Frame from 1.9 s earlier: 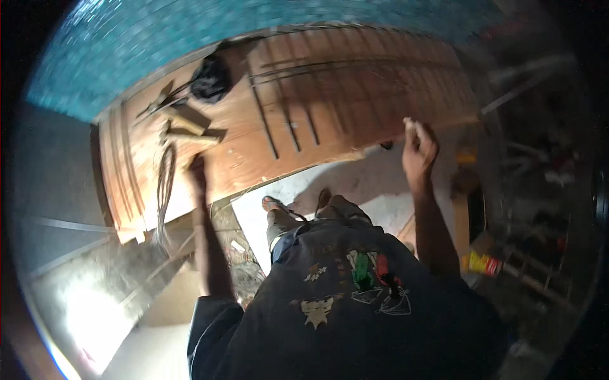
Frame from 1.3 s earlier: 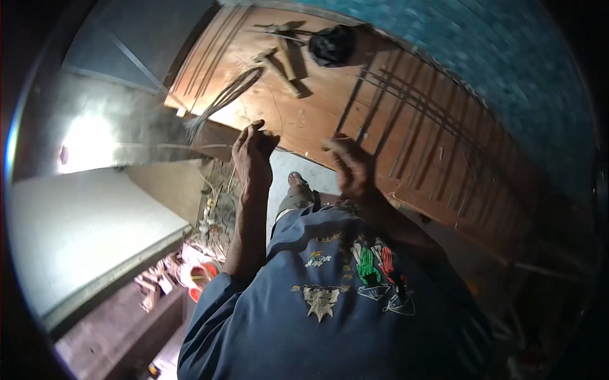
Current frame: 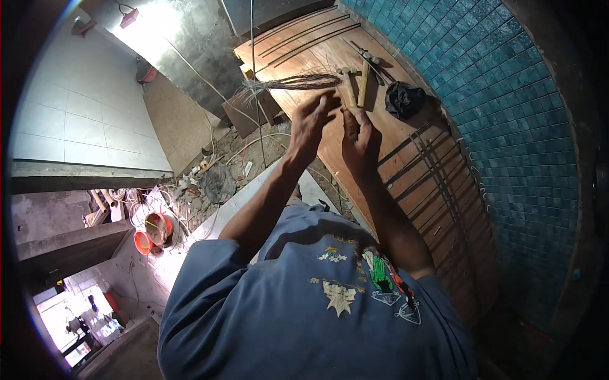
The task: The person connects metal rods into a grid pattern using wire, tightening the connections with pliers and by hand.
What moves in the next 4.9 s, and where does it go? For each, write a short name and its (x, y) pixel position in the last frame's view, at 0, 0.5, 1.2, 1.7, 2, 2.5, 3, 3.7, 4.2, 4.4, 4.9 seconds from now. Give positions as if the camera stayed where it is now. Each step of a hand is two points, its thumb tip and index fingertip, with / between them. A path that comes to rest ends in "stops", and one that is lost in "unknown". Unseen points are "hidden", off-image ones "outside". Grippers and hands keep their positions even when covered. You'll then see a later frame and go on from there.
thin strand of tie wire: (337, 103) (358, 101) (370, 133) (367, 131) (367, 132) (296, 125) hidden hidden (396, 172) (403, 184) (413, 214)
left hand: (326, 95)/(333, 92) (351, 90)/(357, 96) (365, 136)/(369, 145) (365, 135)/(367, 145) (363, 136)/(364, 146) (238, 30)/(242, 42) (207, 38)/(205, 47) (374, 74)/(370, 82) (383, 106)/(385, 108) (371, 111)/(371, 112) (410, 177)/(410, 179)
right hand: (348, 113)/(347, 114) (365, 111)/(372, 102) (377, 121)/(376, 107) (374, 131)/(374, 120) (373, 133)/(375, 118) (352, 182)/(350, 175) (375, 214)/(363, 231) (393, 226)/(391, 229) (417, 237)/(420, 234) (434, 248)/(432, 242) (425, 231)/(423, 229)

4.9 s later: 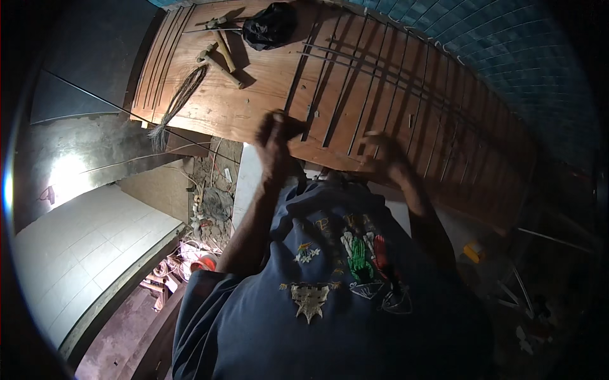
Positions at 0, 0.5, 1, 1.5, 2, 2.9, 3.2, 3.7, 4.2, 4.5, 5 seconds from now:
thin strand of tie wire: (328, 141) (319, 96) (309, 75) (311, 70) (310, 62) (316, 63) (314, 62) (313, 61) (307, 57) (299, 48) (302, 48)
left hand: (276, 115)/(285, 113) (299, 93)/(303, 95) (285, 81)/(285, 81) (299, 75)/(296, 74) (297, 64)/(303, 67) (300, 58)/(304, 61) (302, 57)/(304, 60) (303, 56)/(307, 56) stops
right hand: (368, 144)/(368, 141) (333, 116)/(328, 116) (335, 84)/(334, 81) (332, 78)/(332, 75) (325, 72)/(329, 69) (327, 83)/(330, 80) (326, 81)/(327, 77) (330, 79)/(329, 77) (318, 72)/(322, 71) (306, 54)/(310, 52) (309, 49)/(316, 49)

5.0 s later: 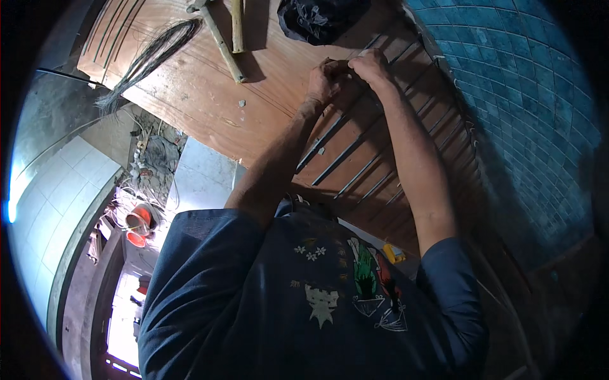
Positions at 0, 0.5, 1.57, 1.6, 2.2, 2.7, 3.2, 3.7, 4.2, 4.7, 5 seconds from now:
thin strand of tie wire: (348, 65) (353, 59) (352, 60) (347, 56) hidden hidden (351, 68) (351, 68) (342, 78) (350, 68) (352, 68)
long-handled metal pliers: outside outside outside outside outside outside outside (456, 117) (397, 83) (371, 55) (366, 55)
short pointed metal rod: outside outside outside outside outside (221, 3) stops
long steel rebar rod: (328, 90) (332, 92) (340, 87) (339, 86) hidden hidden (329, 91) (315, 153) (323, 99) (318, 104) (318, 104)
left hand: (342, 75)/(345, 65) (339, 78)/(348, 64) (346, 84)/(348, 71) (345, 83)/(347, 70) (348, 88)/(350, 77) (345, 84)/(348, 69) (318, 79)/(321, 68) (405, 158)/(409, 109) (344, 97)/(346, 95) (357, 80)/(363, 72) (366, 81)/(367, 75)
right hand: (351, 60)/(357, 62) (359, 55)/(358, 52) (356, 51)/(360, 54) (347, 44)/(350, 46) outside outside outside (447, 187)/(442, 160) (411, 122)/(408, 102) (404, 57)/(377, 45) (405, 52)/(376, 42)

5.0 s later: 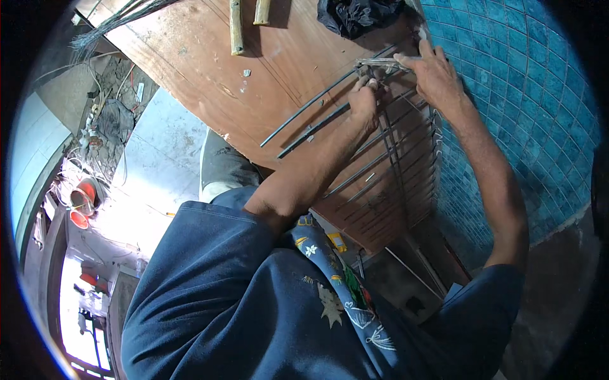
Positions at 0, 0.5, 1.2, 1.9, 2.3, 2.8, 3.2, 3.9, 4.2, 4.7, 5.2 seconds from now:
thin strand of tie wire: (362, 67) (368, 77) (400, 96) (405, 95) (403, 111) (390, 118) (389, 112) (382, 99) (379, 97) (383, 100) (384, 103)
long-handled metal pliers: (392, 64) (395, 73) (395, 75) (392, 72) (401, 89) (392, 93) (395, 85) (392, 99) (391, 92) (388, 92) (392, 98)
left hand: (373, 83)/(374, 77) (371, 81)/(375, 81) (382, 69)/(384, 73) (375, 66)/(384, 70) (379, 70)/(386, 73) (382, 67)/(388, 73) (374, 63)/(388, 71) (372, 63)/(389, 68) (367, 59)/(381, 64) (371, 67)/(381, 72) (374, 64)/(387, 73)
right hand: (424, 73)/(402, 55) (430, 86)/(411, 71) (423, 81)/(416, 76) (423, 81)/(417, 69) (415, 107)/(421, 101) (406, 109)/(410, 107) (418, 108)/(423, 95) (401, 105)/(407, 117) (402, 94)/(411, 85) (407, 108)/(410, 100) (403, 116)/(406, 118)

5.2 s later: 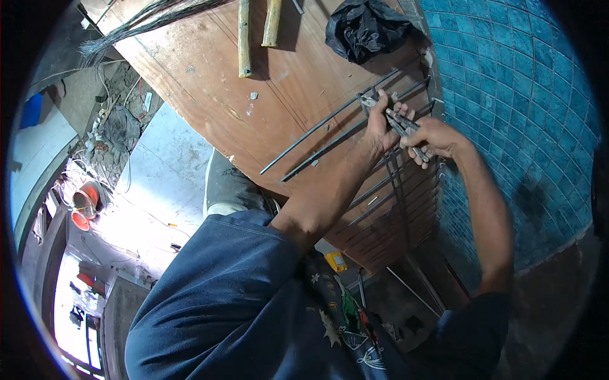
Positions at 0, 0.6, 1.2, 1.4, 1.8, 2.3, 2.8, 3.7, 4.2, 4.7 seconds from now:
thin strand of tie wire: (388, 128) (390, 126) (391, 127) (386, 123) (388, 114) (345, 143) (321, 206) (181, 258) (216, 279) (231, 315)
long-handled metal pliers: (397, 123) (398, 113) (398, 113) (398, 124) (398, 108) (369, 147) (363, 256) (353, 233) (350, 201) (336, 258)
left hand: (380, 89)/(392, 99) (382, 87)/(390, 94) (381, 86)/(391, 95) (377, 85)/(389, 97) (382, 78)/(392, 88) (361, 131)/(359, 123) (332, 199)/(333, 197) (183, 264)/(189, 260) (212, 281)/(215, 277) (210, 331)/(217, 317)
right hand: (407, 143)/(410, 145) (419, 123)/(421, 113) (411, 129)/(420, 119) (405, 145)/(406, 144) (414, 122)/(420, 111) (360, 179)/(357, 183) (313, 230)/(310, 215) (340, 229)/(335, 227) (338, 195)/(343, 191) (235, 308)/(235, 305)

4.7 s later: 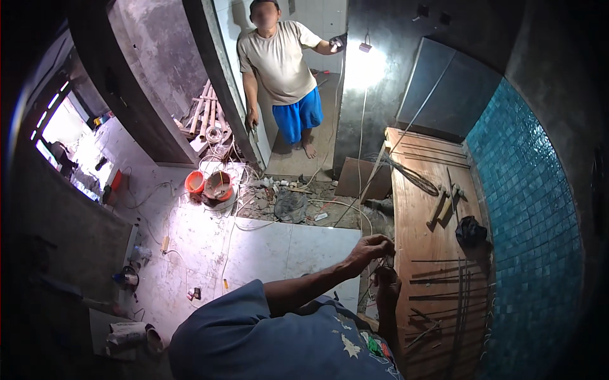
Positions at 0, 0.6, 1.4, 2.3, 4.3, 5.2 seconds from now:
thin strand of tie wire: (388, 260) (335, 260) (329, 255) (287, 216) (292, 247) (344, 178)
left hand: (385, 242)/(391, 246) (323, 231)/(329, 237) (318, 214)/(319, 218) (282, 188)/(286, 188) (292, 238)/(293, 239) (340, 174)/(337, 178)
right hand: (379, 272)/(375, 275) (346, 276)/(346, 280) (341, 279)/(340, 282) (353, 292)/(353, 291) (368, 285)/(366, 287) (354, 177)/(351, 179)

